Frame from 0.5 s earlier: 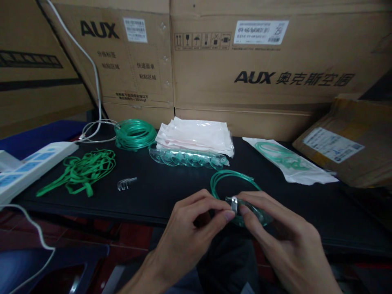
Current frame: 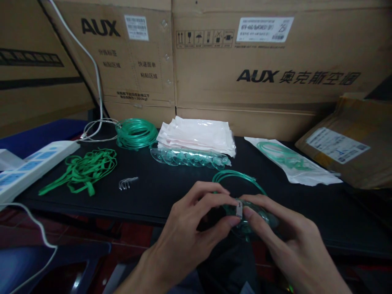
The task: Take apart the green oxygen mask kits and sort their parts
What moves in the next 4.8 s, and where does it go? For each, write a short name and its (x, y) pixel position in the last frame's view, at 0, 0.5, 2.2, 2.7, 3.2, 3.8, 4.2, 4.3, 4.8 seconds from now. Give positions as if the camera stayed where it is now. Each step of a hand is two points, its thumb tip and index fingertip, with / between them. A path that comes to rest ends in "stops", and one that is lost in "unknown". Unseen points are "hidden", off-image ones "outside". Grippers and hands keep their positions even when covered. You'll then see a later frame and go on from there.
clear green oxygen mask: (252, 217) (241, 220) hidden hidden (261, 208) (241, 153) (236, 156) (234, 159) (226, 160)
metal nose clip: (239, 209) (228, 217) hidden (127, 187) hidden hidden hidden hidden hidden
left hand: (233, 219)/(235, 208) (231, 230)/(234, 207) (142, 191)/(149, 172) (135, 189)/(143, 176) (137, 188)/(141, 176) (219, 159)/(222, 151) (216, 162)/(220, 154) stops
right hand: (244, 210)/(232, 205) (237, 222)/(231, 201) unknown

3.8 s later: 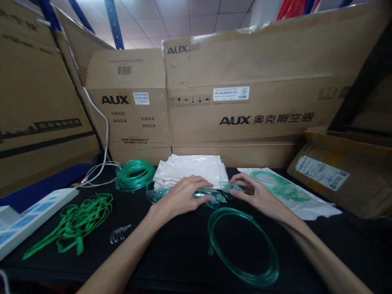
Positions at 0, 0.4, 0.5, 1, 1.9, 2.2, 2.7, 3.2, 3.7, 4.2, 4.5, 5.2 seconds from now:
clear green oxygen mask: (233, 189) (229, 192) (228, 195) (221, 197) (224, 198) stops
coiled green oxygen tube: (243, 246) (243, 246) (243, 246) (243, 246) (243, 246) (243, 246) (243, 248) (236, 251) (240, 251) (247, 251) (245, 254) (224, 247)
left hand: (212, 198)/(214, 188) (210, 201)/(214, 191) (210, 202)/(213, 192) (210, 204)/(212, 192) (209, 202)/(215, 190) (208, 196)/(210, 190) (200, 259)/(212, 260) (198, 267)/(209, 275) outside/(241, 279) outside/(239, 262) outside/(216, 228) (198, 228)/(201, 217)
right hand: (228, 189)/(230, 184) (226, 195)/(227, 189) (225, 197)/(226, 192) (225, 197)/(217, 192) (225, 195)/(221, 194) (239, 188)/(237, 192) (245, 217)/(239, 217) (249, 218)/(242, 220) (252, 239)/(247, 244) (246, 223)/(247, 220) (247, 226)/(245, 220) (234, 225)/(236, 225)

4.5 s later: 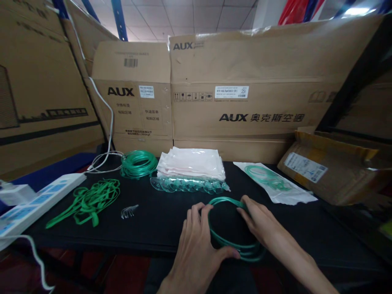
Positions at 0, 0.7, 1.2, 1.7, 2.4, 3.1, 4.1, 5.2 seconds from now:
coiled green oxygen tube: (236, 229) (220, 221) (173, 174) (139, 152) (139, 157) stops
white and clear packaging pouch: (274, 182) (274, 182) (274, 182) (274, 182) (274, 182) (270, 178) (250, 159) (230, 159)
coiled green oxygen tube: (263, 174) (263, 174) (263, 174) (263, 174) (263, 174) (261, 171) (251, 153) (254, 169)
clear green oxygen mask: (280, 185) (280, 185) (280, 185) (280, 185) (280, 186) (280, 186) (265, 182) (282, 190)
left hand: (239, 258)/(213, 208) (199, 206)/(201, 199) (153, 162)/(156, 162) unknown
right hand: (239, 209)/(238, 204) (229, 205)/(230, 206) (181, 170)/(183, 174) (145, 148)/(148, 148) (247, 164)/(245, 167) (288, 193)/(291, 191) (267, 177)/(266, 176) (280, 180)/(280, 177)

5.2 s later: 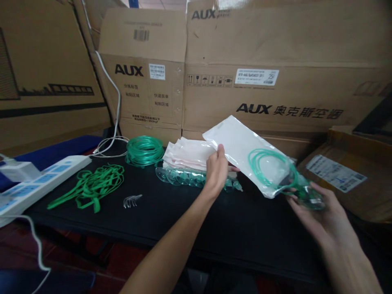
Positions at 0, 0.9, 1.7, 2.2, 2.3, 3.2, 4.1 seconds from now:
white and clear packaging pouch: (248, 155) (211, 153) (209, 154) (204, 155) stops
coiled green oxygen tube: (272, 169) (282, 175) (302, 205) (232, 254) (225, 260) (216, 253) (215, 260)
clear green oxygen mask: (307, 197) (316, 197) (372, 244) (285, 253) (272, 252) (242, 217) (247, 224)
green elastic strap: (301, 193) (309, 193) (363, 240) (273, 226) (258, 224) (244, 210) (253, 265)
left hand: (222, 144)/(232, 154) (210, 143)/(210, 139) (203, 152)/(199, 146) (257, 245)/(255, 207) (236, 235)/(240, 215) (226, 216)/(229, 217) (222, 214)/(225, 219)
right hand: (306, 185)/(306, 181) (316, 188)/(319, 186) (375, 236)/(367, 225) (274, 235)/(253, 219) (256, 235)/(239, 222) (238, 227)/(226, 213) (229, 217)/(228, 227)

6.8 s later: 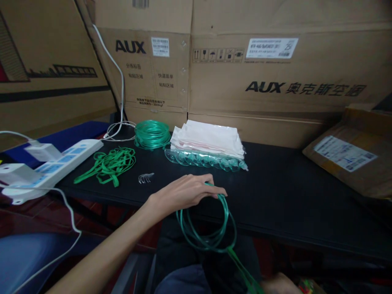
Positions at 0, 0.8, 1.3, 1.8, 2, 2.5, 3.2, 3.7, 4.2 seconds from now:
coiled green oxygen tube: (205, 218) (208, 210) (207, 204) (209, 204) (211, 204) (211, 200) (211, 200) (211, 200) (211, 203)
clear green oxygen mask: hidden hidden (256, 272) (310, 224) (312, 214) (294, 214) (290, 214) (276, 272) hidden
green elastic strap: hidden hidden (224, 257) (270, 220) (271, 205) (266, 218) (266, 219) hidden hidden
left hand: (213, 195)/(227, 196) (211, 194)/(215, 192) (202, 231)/(209, 233) (184, 223)/(187, 223) (185, 218)/(188, 220) (190, 184)/(186, 169) (199, 179)/(193, 171) (192, 185)/(191, 185) (192, 187)/(191, 187)

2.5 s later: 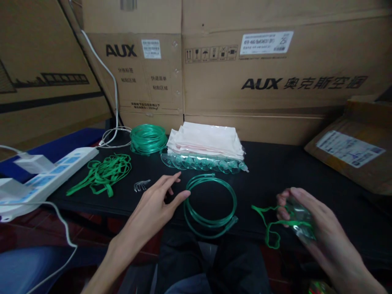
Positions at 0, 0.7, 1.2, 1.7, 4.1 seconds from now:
coiled green oxygen tube: (210, 205) (210, 205) (211, 206) (211, 210) (145, 130)
clear green oxygen mask: (301, 220) (297, 220) (285, 289) hidden hidden
left hand: (188, 191)/(183, 174) (197, 184)/(192, 176) (190, 192)/(189, 191) (190, 194)/(189, 193) (135, 123)/(129, 121)
right hand: (287, 188)/(283, 197) (281, 193)/(275, 204) (255, 290)/outside unknown

